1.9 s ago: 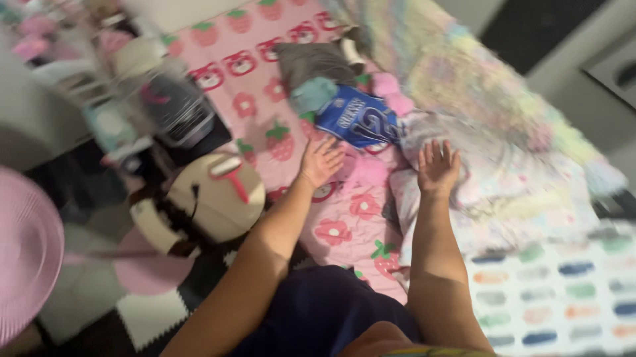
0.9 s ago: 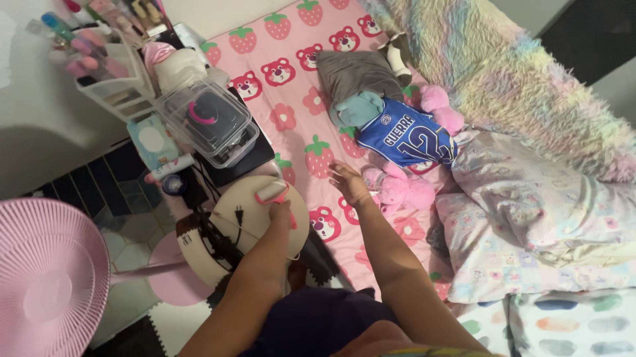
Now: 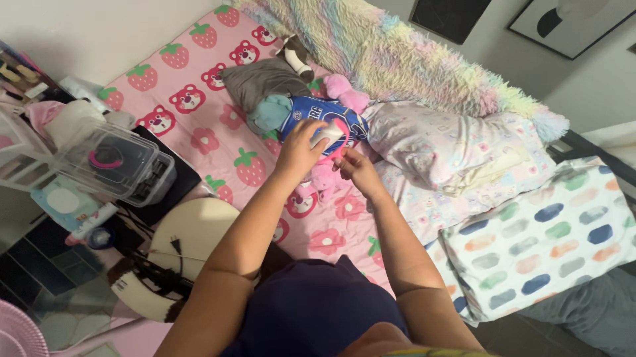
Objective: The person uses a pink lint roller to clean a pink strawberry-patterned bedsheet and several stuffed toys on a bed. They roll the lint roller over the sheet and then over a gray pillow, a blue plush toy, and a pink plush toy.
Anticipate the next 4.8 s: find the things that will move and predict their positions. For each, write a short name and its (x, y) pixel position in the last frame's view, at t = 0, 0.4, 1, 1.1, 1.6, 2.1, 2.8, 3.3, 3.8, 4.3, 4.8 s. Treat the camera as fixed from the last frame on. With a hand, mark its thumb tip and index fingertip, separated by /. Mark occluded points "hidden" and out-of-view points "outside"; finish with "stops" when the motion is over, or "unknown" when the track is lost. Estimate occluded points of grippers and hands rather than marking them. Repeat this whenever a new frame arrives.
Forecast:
pink lint roller: (333, 137) (346, 154) (349, 156) (347, 156) (343, 158) (338, 150) (336, 151) (344, 156) (336, 160) (277, 168) (248, 156)
white lint roller sheet: hidden hidden hidden hidden hidden hidden (323, 136) (309, 141) (298, 169) (261, 195) (224, 180)
left hand: (326, 141)/(322, 129) (344, 144)/(340, 131) (344, 148)/(336, 137) (343, 149)/(335, 138) (332, 146)/(330, 138) (338, 143)/(329, 139) (320, 134)/(316, 133) (286, 129)/(277, 120) (270, 147)/(261, 130) (261, 203)/(258, 201) (212, 177)/(216, 179)
right hand: (335, 160)/(335, 161) (355, 169)/(356, 161) (358, 168)/(357, 160) (357, 169)/(358, 163) (354, 171)/(355, 165) (340, 169)/(345, 159) (344, 168)/(346, 160) (364, 167)/(359, 166) (357, 164)/(351, 165) (301, 164)/(296, 164) (270, 155)/(266, 155)

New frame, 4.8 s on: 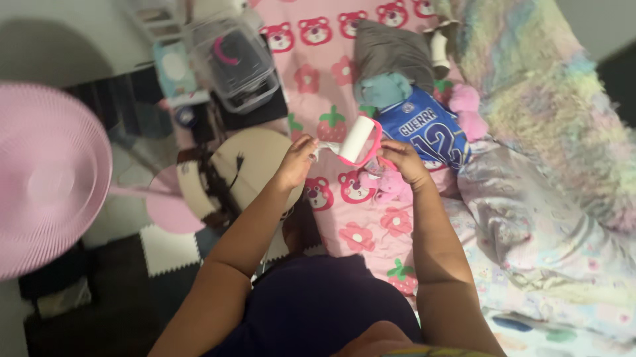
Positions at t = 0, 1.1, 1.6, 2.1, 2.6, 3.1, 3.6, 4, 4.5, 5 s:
pink lint roller: (362, 142) (558, 63) (511, 85) (543, 132) outside outside (535, 19) outside outside (331, 1)
gray pillow: (392, 52) (392, 52) (392, 52) (407, 73) (464, 50) (554, 126) (533, 156) stops
blue plush toy in basketball jersey: (412, 119) (412, 119) (412, 119) (412, 119) (475, 125) (501, 118) (342, 50) stops
left hand: (316, 139)/(317, 143) (275, 101)/(268, 94) (369, 100)/(359, 96) (396, 87)/(390, 90) (465, 92)/(462, 79) (528, 95)/(526, 87) (444, 54)/(446, 47) (315, 15)/(304, 5) (304, 24)/(299, 15) (302, 35)/(298, 25)
right hand: (380, 152)/(376, 148) (541, 88)/(551, 76) (501, 101)/(505, 97) (530, 140)/(535, 140) (615, 88)/outside outside (525, 36)/(526, 34) outside (363, 6)/outside outside

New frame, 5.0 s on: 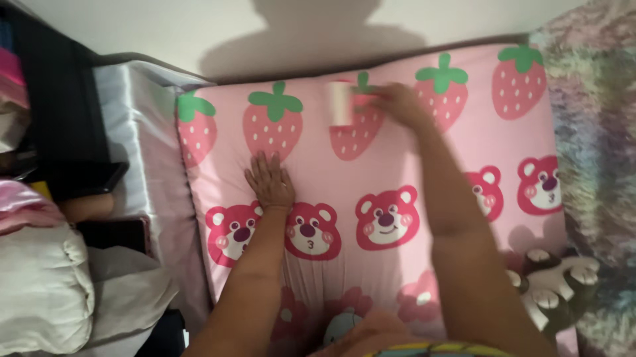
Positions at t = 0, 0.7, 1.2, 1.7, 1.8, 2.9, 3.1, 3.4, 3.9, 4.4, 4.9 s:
pink lint roller: (346, 102) (224, 117) (321, 106) (466, 84) (515, 97) (450, 76) (497, 121) (501, 154) (486, 177) (329, 107) outside
brown and white plush toy: (555, 290) (555, 290) (555, 290) (555, 290) (555, 290) (555, 290) (555, 290) (555, 290) (555, 290) (555, 290) outside
left hand: (284, 170)/(275, 153) (277, 179)/(267, 162) (284, 178)/(274, 161) (278, 178)/(268, 162) (278, 177)/(268, 161) (282, 191)/(273, 175) (284, 190)/(273, 175) (287, 198)/(280, 185) (280, 235)/(269, 216) (276, 245)/(266, 228) (283, 253)/(272, 236)
right hand: (371, 104)/(369, 93) (258, 126)/(248, 108) (362, 120)/(353, 101) (494, 91)/(489, 84) (533, 102)/(532, 90) (474, 84)/(477, 73) (528, 134)/(527, 124) (545, 161)/(540, 148) (518, 195)/(516, 175) (366, 121)/(361, 107) outside

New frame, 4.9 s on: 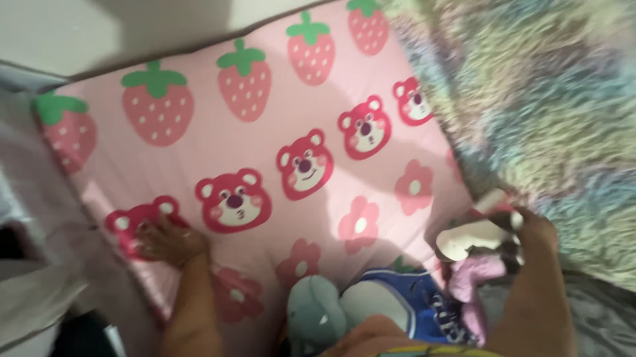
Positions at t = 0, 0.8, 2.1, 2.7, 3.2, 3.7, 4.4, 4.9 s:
pink lint roller: (495, 205) (446, 181) (38, 58) (116, 108) (146, 216) (112, 161) (154, 272) (406, 184)
brown and white plush toy: (479, 241) (492, 249) stops
left hand: (176, 226)/(158, 209) (178, 216)/(165, 199) (162, 231)/(152, 219) (152, 230)/(142, 221) (163, 231)/(148, 224) (173, 237)/(161, 226) (261, 310)/(260, 296) (247, 269)/(245, 255)
right hand: (511, 207)/(507, 189) (462, 190)/(462, 177) (73, 71)/(65, 49) (141, 115)/(133, 98) (177, 233)/(157, 213) (153, 179)/(135, 158) (188, 263)/(175, 255) (422, 192)/(419, 182)

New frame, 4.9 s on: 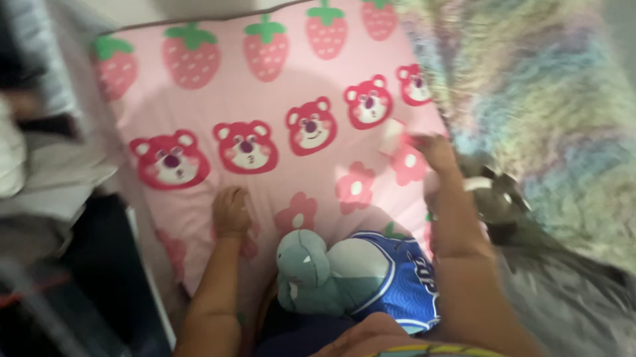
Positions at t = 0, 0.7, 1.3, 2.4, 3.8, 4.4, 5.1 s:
pink lint roller: (396, 138) (418, 156) (369, 163) (421, 120) (394, 202) (223, 201) (571, 305)
left hand: (244, 204)/(243, 191) (248, 198)/(247, 193) (270, 182)/(276, 165) (295, 187)/(298, 172) (312, 240)/(315, 235) (189, 269)/(192, 265) (350, 174)/(347, 163)
right hand: (411, 145)/(408, 137) (431, 157)/(430, 152) (392, 163)/(379, 152) (442, 128)/(443, 124) (408, 209)/(408, 203) (248, 206)/(240, 196) (563, 346)/(550, 317)

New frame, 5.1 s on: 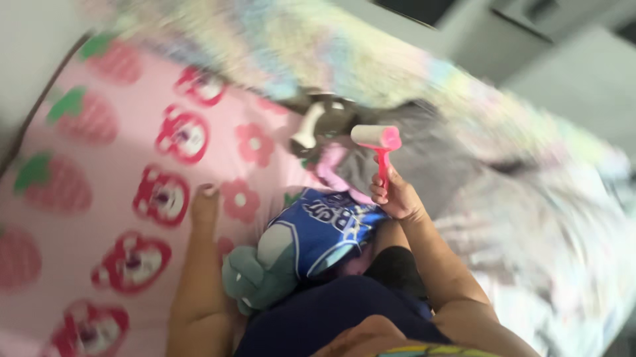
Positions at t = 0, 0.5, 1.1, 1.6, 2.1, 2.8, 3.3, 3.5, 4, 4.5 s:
pink lint roller: (378, 144) (451, 183) (353, 118) (348, 148) (276, 166) outside outside outside outside outside
blue plush toy in basketball jersey: (303, 243) (334, 233) (297, 233) (271, 289) (156, 354) outside stops
left hand: (220, 189)/(213, 184) (354, 239)/(356, 208) (316, 210)/(314, 190) (242, 271)/(211, 268) (198, 279)/(182, 280) outside outside (161, 356)/(160, 355) outside (173, 330)/(162, 332)
right hand: (394, 171)/(377, 161) (452, 204)/(438, 195) (359, 136)/(353, 141) (347, 165)/(351, 167) (279, 186)/(281, 183) outside outside outside/(114, 356) outside outside

